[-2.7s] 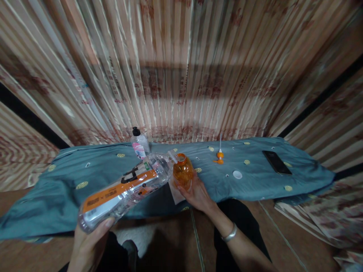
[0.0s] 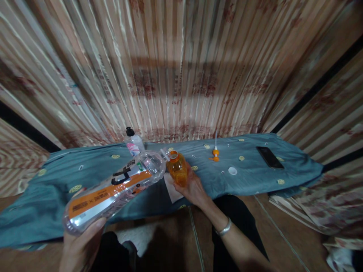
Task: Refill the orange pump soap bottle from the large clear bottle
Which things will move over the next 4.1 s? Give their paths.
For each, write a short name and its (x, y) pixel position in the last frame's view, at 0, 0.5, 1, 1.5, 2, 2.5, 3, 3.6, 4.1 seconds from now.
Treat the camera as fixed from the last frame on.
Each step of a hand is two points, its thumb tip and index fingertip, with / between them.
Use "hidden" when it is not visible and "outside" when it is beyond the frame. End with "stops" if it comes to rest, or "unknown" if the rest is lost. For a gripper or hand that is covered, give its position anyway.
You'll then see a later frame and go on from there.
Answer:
left hand: (108, 212)/(84, 188) (108, 212)/(86, 189) (108, 213)/(81, 188) (109, 212)/(82, 186) (109, 211)/(79, 185) stops

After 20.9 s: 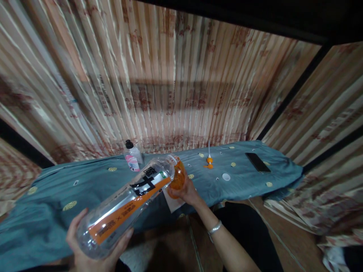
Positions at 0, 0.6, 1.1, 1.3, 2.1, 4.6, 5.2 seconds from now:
left hand: (126, 229)/(84, 211) (128, 230)/(82, 211) (130, 229)/(84, 211) (133, 225)/(82, 208) (135, 227)/(81, 211) (136, 234)/(85, 217) (136, 236)/(87, 219)

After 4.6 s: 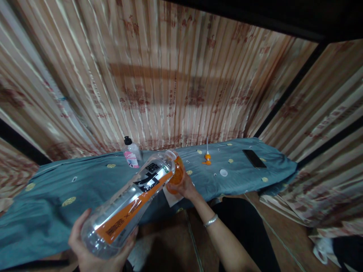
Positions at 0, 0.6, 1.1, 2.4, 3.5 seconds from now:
left hand: (136, 227)/(85, 211) (136, 228)/(87, 213) (138, 224)/(90, 213) (139, 229)/(86, 222) (144, 227)/(87, 223)

